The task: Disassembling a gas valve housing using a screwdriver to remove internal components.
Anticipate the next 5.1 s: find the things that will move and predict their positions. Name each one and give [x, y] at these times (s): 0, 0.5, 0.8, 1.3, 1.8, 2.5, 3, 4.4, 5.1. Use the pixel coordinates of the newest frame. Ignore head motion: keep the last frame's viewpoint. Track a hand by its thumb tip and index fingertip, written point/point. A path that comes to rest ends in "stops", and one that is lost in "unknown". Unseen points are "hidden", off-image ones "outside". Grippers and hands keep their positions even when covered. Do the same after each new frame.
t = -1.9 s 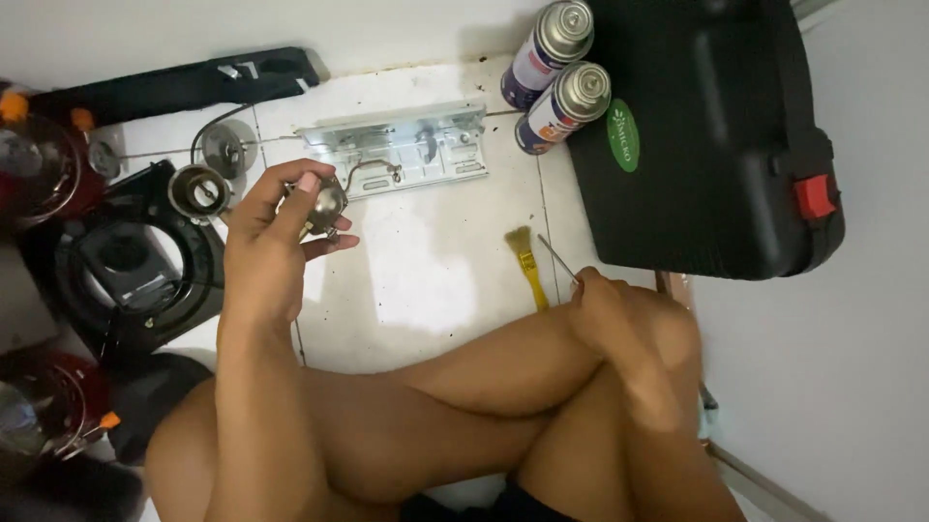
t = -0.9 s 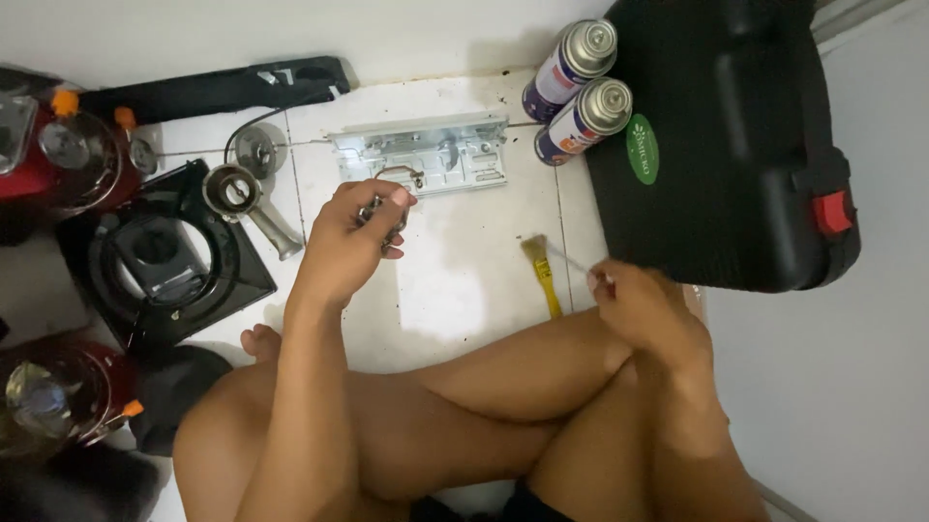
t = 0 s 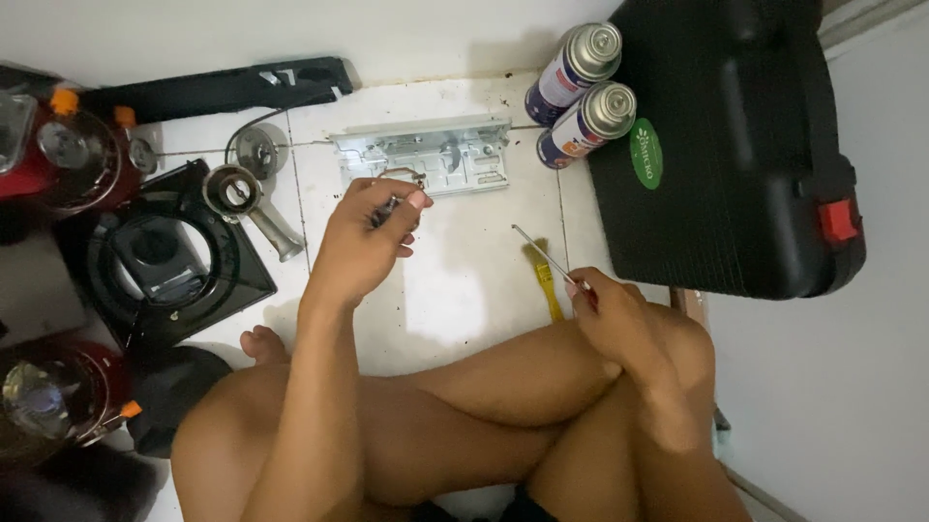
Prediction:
metal gas valve housing with copper tube: [389, 212] [400, 225] [399, 220] [404, 216] [408, 211] [410, 210] [394, 208] [408, 207] [411, 206]
red-handled screwdriver: [562, 273] [519, 265] [508, 244] [504, 249] [493, 255] [494, 252] [500, 253] [521, 240] [519, 249]
left hand: [416, 197]/[423, 202] [400, 184]/[426, 214] [387, 178]/[422, 206] [400, 178]/[423, 207] [392, 174]/[418, 206] [399, 173]/[422, 200] [413, 192]/[423, 216] [373, 157]/[416, 185] [410, 177]/[420, 183]
right hand: [581, 295]/[573, 280] [560, 291]/[530, 266] [544, 270]/[515, 253] [532, 271]/[508, 256] [523, 276]/[500, 264] [523, 275]/[501, 261] [524, 281]/[523, 254] [542, 272]/[555, 258] [539, 277]/[558, 264]

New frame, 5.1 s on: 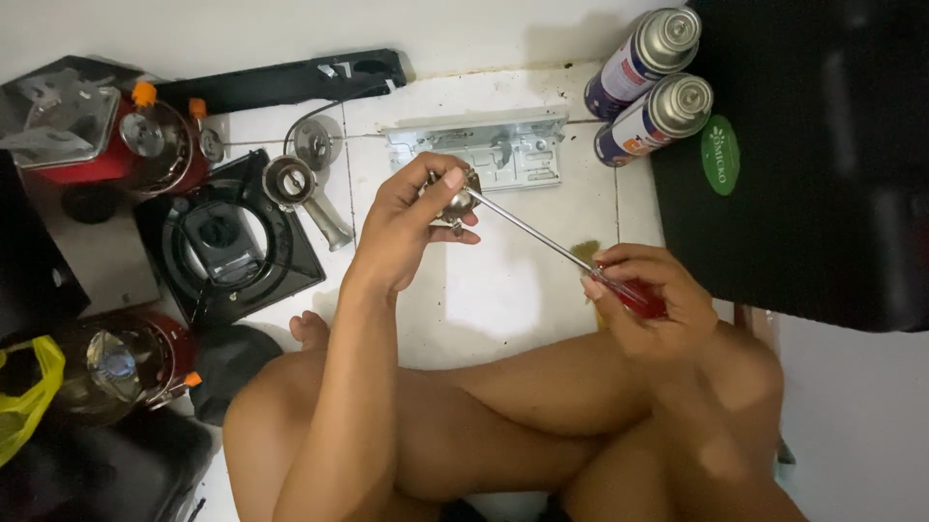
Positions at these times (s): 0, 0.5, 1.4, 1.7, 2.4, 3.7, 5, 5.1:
metal gas valve housing with copper tube: [454, 202] [452, 201] [455, 195] [463, 195] [464, 197] [474, 195] [438, 174] [438, 173]
red-handled screwdriver: [565, 252] [568, 251] [570, 260] [568, 269] [567, 263] [574, 273] [562, 234] [563, 234]
left hand: [455, 172]/[465, 179] [463, 177]/[464, 188] [432, 161]/[461, 163] [442, 173]/[469, 163] [449, 177]/[477, 170] [463, 177]/[486, 171] [395, 148]/[449, 145] [396, 150]/[447, 144]
right hand: [584, 283]/[605, 271] [594, 285]/[611, 269] [588, 295]/[607, 283] [592, 300]/[607, 283] [588, 290]/[602, 276] [598, 316]/[636, 287] [599, 272]/[629, 256] [602, 263]/[622, 258]

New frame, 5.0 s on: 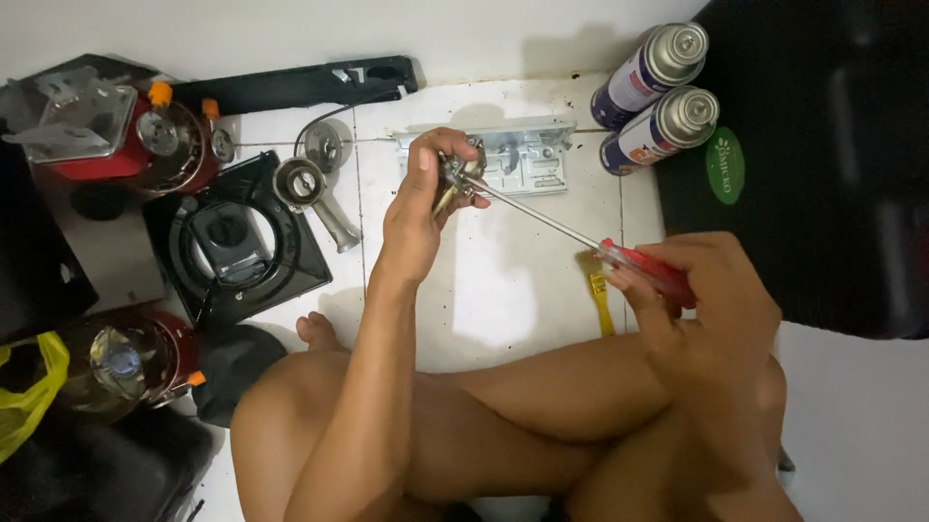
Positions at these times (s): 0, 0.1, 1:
right hand: [616, 274]/[647, 259] [620, 265]/[639, 261] [625, 264]/[614, 242]

